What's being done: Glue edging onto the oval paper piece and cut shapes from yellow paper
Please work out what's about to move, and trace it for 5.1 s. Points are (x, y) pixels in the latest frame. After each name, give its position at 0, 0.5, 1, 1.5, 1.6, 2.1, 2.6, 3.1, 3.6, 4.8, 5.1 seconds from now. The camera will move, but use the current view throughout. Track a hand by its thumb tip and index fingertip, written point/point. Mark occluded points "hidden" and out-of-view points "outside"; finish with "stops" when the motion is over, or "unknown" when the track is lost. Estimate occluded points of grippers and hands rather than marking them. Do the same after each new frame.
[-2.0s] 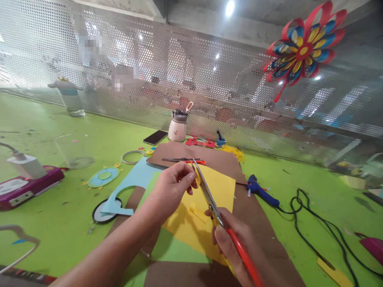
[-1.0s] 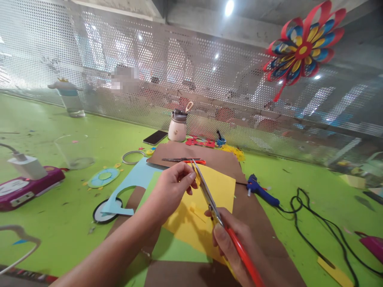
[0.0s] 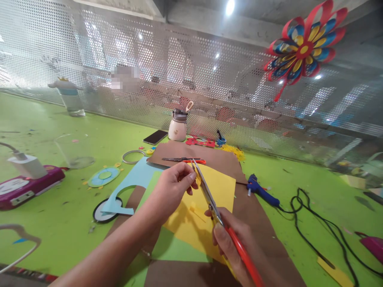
large scissors with red and yellow handles: (219, 218) (219, 217) (219, 217) (219, 217) (220, 216) (226, 204) (230, 196) (236, 195) stops
small yellow paper piece: (197, 177) (198, 177) (199, 178) (199, 179) (199, 179) (202, 181) (204, 186) (209, 193) stops
left hand: (198, 175)/(195, 181) (200, 175)/(197, 181) (201, 175)/(199, 181) (201, 176)/(198, 183) (202, 176)/(198, 183) (204, 175)/(199, 182) (207, 178)/(201, 186) (211, 186)/(205, 192) stops

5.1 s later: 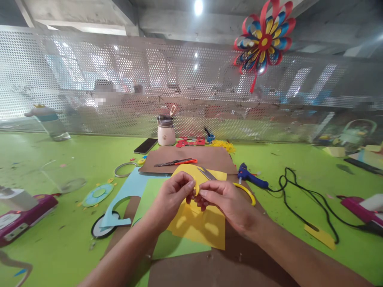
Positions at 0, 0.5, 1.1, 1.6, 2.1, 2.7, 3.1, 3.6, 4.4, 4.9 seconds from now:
small yellow paper piece: (197, 189) (197, 189) (198, 189) (200, 194) (199, 194) (199, 193) (203, 196) (203, 190) stops
left hand: (197, 181)/(193, 189) (198, 181)/(194, 189) (199, 183)/(195, 191) (203, 192)/(199, 194) (199, 188)/(197, 194) (196, 186)/(196, 192) (200, 189)/(200, 196) (199, 187)/(198, 196) (204, 197)/(203, 206) (203, 198)/(207, 206)
right hand: (199, 193)/(192, 195) (200, 195)/(192, 197) (198, 193)/(194, 199) (203, 195)/(202, 201) (202, 199)/(201, 202) (202, 200)/(203, 200) (202, 201)/(205, 205) (209, 181)/(207, 188) (211, 176)/(209, 186) (204, 186)/(204, 192)

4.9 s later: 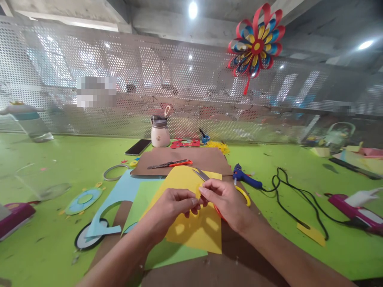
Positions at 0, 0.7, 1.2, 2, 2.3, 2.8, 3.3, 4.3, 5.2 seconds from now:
small yellow paper piece: (199, 194) (199, 195) (201, 196) (200, 197) (200, 197) (200, 197) (200, 197) (192, 192) (182, 183)
left hand: (199, 201)/(203, 209) (200, 201)/(200, 208) (195, 203)/(202, 205) (197, 204)/(201, 211) (195, 199)/(200, 207) (201, 202)/(203, 209) (199, 201)/(198, 208) (196, 188)/(193, 195) (183, 179)/(183, 190)
right hand: (199, 189)/(200, 195) (203, 183)/(201, 195) (202, 186)/(202, 194) (201, 189)/(201, 197) (201, 189)/(201, 197) (200, 190)/(200, 198) (205, 181)/(202, 195) (218, 183)/(217, 182) (226, 192)/(219, 184)

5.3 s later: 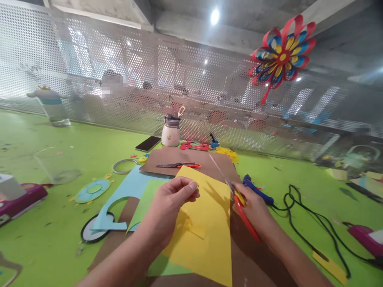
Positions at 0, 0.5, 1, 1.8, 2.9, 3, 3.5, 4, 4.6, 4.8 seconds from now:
large scissors with red and yellow handles: (234, 193) (221, 211) (213, 215) (211, 217) (219, 218) (222, 219) (229, 221) (245, 189) (234, 196) (236, 196)
small yellow paper piece: (197, 187) (196, 182) (198, 183) (198, 185) (200, 188) (202, 189) (201, 193) (209, 204) (216, 213) (217, 214)
left hand: (198, 182)/(197, 193) (198, 181)/(199, 187) (200, 183)/(200, 190) (201, 184)/(200, 193) (205, 188)/(204, 196) (207, 190)/(208, 197) (205, 193)/(205, 201) (214, 202)/(211, 212) (226, 217)/(215, 218) (222, 215)/(215, 221)
right hand: (234, 200)/(228, 187) (219, 222)/(211, 205) (208, 231)/(202, 208) (204, 227)/(200, 211) (216, 226)/(203, 218) (219, 228)/(205, 217) (230, 238)/(211, 221) (232, 205)/(230, 190) (223, 216)/(219, 196) (224, 215)/(219, 193)

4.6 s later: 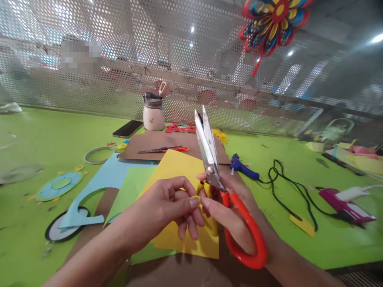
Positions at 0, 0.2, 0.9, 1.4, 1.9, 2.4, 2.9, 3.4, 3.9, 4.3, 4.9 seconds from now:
large scissors with red and yellow handles: (215, 179) (217, 179) (221, 175) (217, 204) (221, 210) (221, 212) (225, 189) (215, 183) (210, 194) stops
small yellow paper piece: (197, 199) (198, 199) (196, 190) (181, 179) (182, 179) (182, 180) (179, 174) (166, 160) (170, 168) (194, 187) (188, 179)
left hand: (207, 203)/(196, 204) (203, 200)/(196, 207) (200, 191)/(195, 201) (182, 177)/(177, 189) (183, 179)/(180, 190) (183, 179)/(180, 189) (179, 174)/(178, 184) (169, 164)/(170, 171) (179, 174)/(174, 174) (197, 193)/(188, 193) (195, 185)/(189, 188)
right hand: (205, 201)/(200, 181) (206, 200)/(201, 178) (208, 191)/(207, 175) (220, 224)/(199, 200) (224, 228)/(200, 203) (221, 231)/(201, 207) (213, 197)/(210, 179) (217, 188)/(213, 181) (208, 184)/(205, 181) (199, 197)/(198, 199) (189, 183)/(194, 185)

